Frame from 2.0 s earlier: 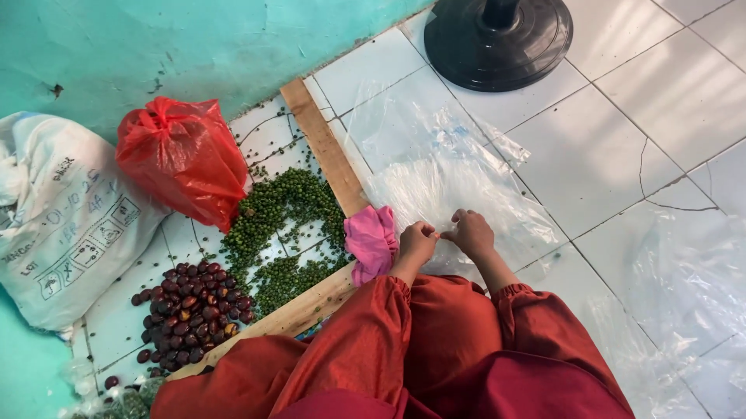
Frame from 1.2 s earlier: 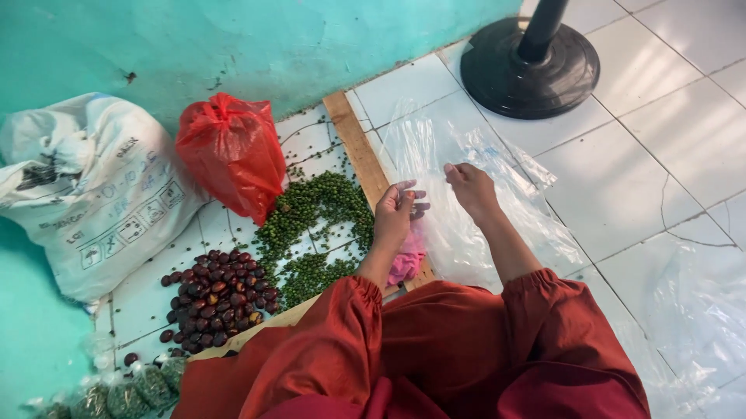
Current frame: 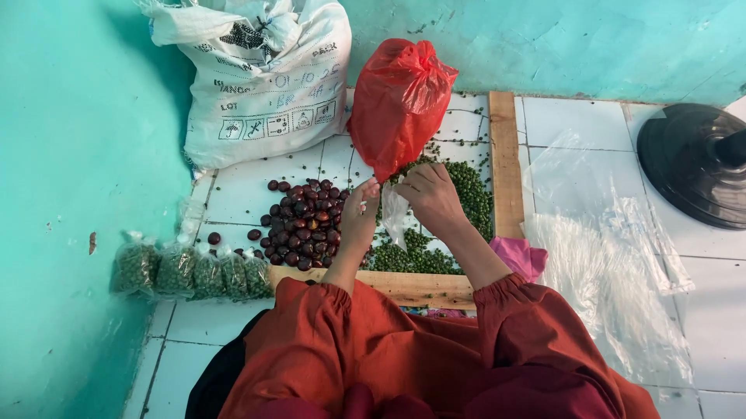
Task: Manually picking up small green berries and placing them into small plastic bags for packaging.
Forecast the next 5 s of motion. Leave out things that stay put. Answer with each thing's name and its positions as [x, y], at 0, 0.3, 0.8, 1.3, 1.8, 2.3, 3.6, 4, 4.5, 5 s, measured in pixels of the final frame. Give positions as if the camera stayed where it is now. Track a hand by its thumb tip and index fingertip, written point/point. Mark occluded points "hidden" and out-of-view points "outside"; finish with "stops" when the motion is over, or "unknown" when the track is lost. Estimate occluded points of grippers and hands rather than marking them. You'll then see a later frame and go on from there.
small clear plastic bag: [394, 214] [385, 250] [392, 229] [392, 220] [382, 201] [384, 200] [397, 203] [387, 197] [388, 198] [397, 203]
left hand: [378, 186]/[375, 179] [391, 203]/[392, 204] [380, 211]/[388, 217] [396, 231]/[390, 226] [394, 221]/[384, 217] [393, 217]/[382, 219] [400, 223]/[393, 213] [395, 212]/[390, 209] [396, 213]/[388, 205] [398, 217]/[393, 211]
right hand: [401, 182]/[400, 188] [402, 200]/[404, 206] [397, 225]/[406, 220] [390, 203]/[402, 203] [420, 222]/[416, 220] [416, 231]/[413, 227] [407, 168]/[402, 166] [429, 197]/[423, 189] [413, 235]/[408, 229] [444, 214]/[441, 209]

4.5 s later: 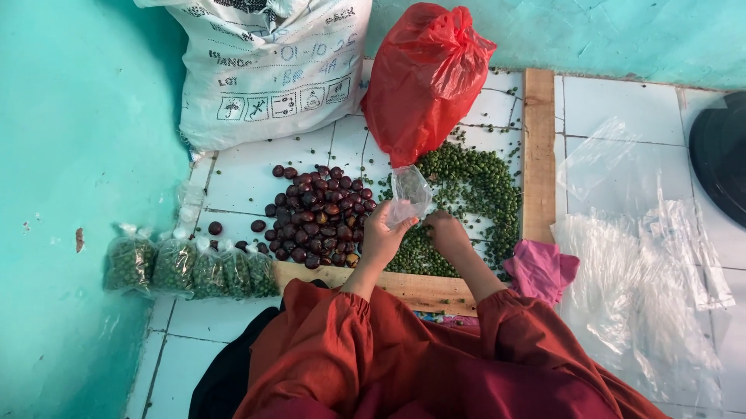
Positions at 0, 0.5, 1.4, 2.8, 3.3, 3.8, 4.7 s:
small clear plastic bag: [408, 196] [418, 202] [419, 211] [432, 196] [432, 201] [392, 190] [419, 198]
handful of small green berries: hidden hidden hidden [489, 177] [474, 173] hidden hidden
left hand: [417, 214]/[407, 203] [418, 219]/[413, 210] [429, 241]/[405, 200] [414, 229]/[406, 224] [414, 230]/[408, 223] [413, 222]/[399, 202] [418, 232]/[402, 206]
right hand: [430, 230]/[425, 223] [468, 214]/[464, 206] [424, 202]/[422, 203] [483, 188]/[486, 169] [459, 172]/[446, 161] [432, 256]/[443, 236] [439, 175]/[434, 162]

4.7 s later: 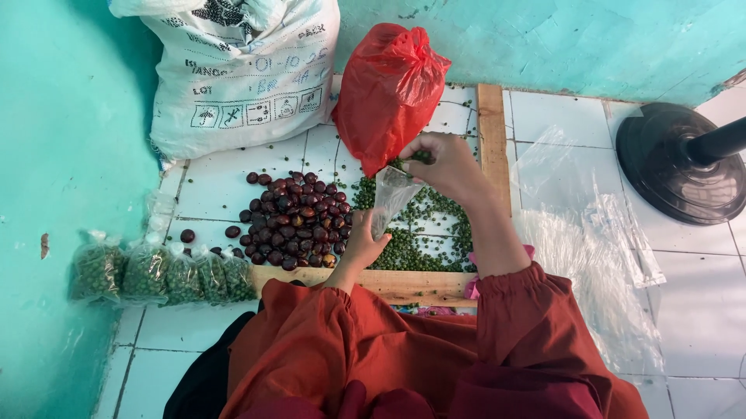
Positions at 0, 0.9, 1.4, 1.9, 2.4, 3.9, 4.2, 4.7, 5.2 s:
small clear plastic bag: [390, 198] [388, 196] [386, 195] [390, 199] [391, 206] [400, 199] stops
handful of small green berries: hidden hidden hidden hidden hidden [450, 210] [457, 201] [470, 163] [433, 169]
right hand: [408, 168]/[403, 158] [439, 169]/[434, 161] [409, 242]/[404, 235] [422, 222]/[421, 216] [411, 184]/[401, 178] [440, 215]/[439, 208] [447, 206]/[447, 195] [456, 168]/[457, 155] [426, 169]/[412, 159]

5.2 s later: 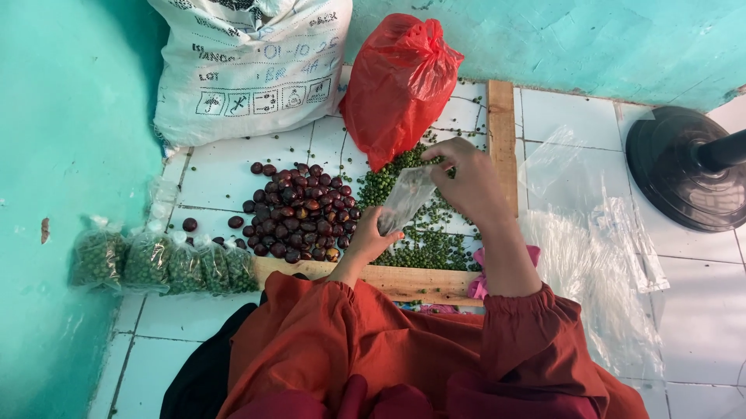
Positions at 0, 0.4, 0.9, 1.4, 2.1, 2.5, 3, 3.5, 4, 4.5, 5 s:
small clear plastic bag: [407, 199] [386, 186] [384, 195] [411, 199] [408, 213] [397, 186] [396, 186] [409, 194] [406, 200] [383, 178] [380, 177]
left hand: [402, 229]/[388, 210] [403, 218]/[386, 199] [403, 224]/[381, 200] [400, 229]/[387, 206] [413, 234]/[398, 210] [398, 217]/[383, 201] [393, 216]/[385, 205] [397, 225]/[385, 211] [397, 224]/[387, 209] [391, 211]/[382, 198] [388, 207]/[380, 200]
right hand: [437, 168]/[423, 157] [447, 244]/[458, 239] [436, 233]/[431, 228] [461, 176]/[457, 163] [420, 186]/[411, 184] [438, 211]/[432, 208] [409, 238]/[408, 235] [461, 184]/[465, 174] [430, 182]/[423, 178] [448, 182]/[439, 179] [389, 242]/[389, 232]

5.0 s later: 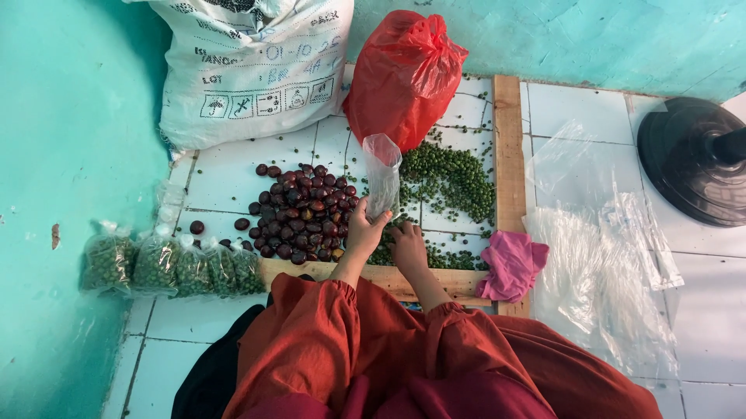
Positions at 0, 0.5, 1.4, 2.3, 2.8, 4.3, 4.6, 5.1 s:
small clear plastic bag: [381, 177] [396, 179] [402, 190] [389, 186] [409, 200] [414, 212] [434, 201] [432, 200]
left hand: [390, 207]/[382, 200] [393, 212]/[386, 204] [400, 222]/[394, 207] [391, 213]/[382, 203] [393, 220]/[385, 208] [415, 189]/[425, 194] [397, 175]/[406, 175] [397, 244]/[396, 238]
right hand: [392, 242]/[393, 231] [436, 216]/[438, 210] [436, 148]/[427, 140] [425, 237]/[423, 230] [432, 182]/[430, 172] [407, 249]/[417, 219] [423, 230]/[437, 208] [422, 229]/[438, 207]

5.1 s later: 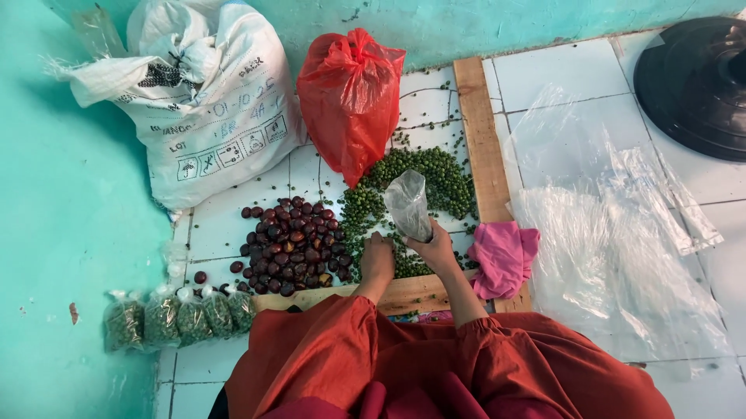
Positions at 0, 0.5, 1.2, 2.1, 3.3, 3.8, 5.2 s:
small clear plastic bag: [408, 206] [414, 205] [389, 215] [406, 208] [394, 214] [394, 221] [373, 243]
left hand: [389, 254]/[388, 249] [374, 258]/[375, 259] [357, 208]/[354, 198] [409, 191]/[407, 188] [335, 207]/[333, 201] [384, 206]/[390, 204] [375, 228]/[389, 238]
right hand: [402, 237]/[418, 211] [403, 239]/[419, 211] [397, 250]/[402, 224] [399, 240]/[408, 216] [397, 245]/[401, 223] [396, 248]/[400, 226] [384, 268]/[396, 209]

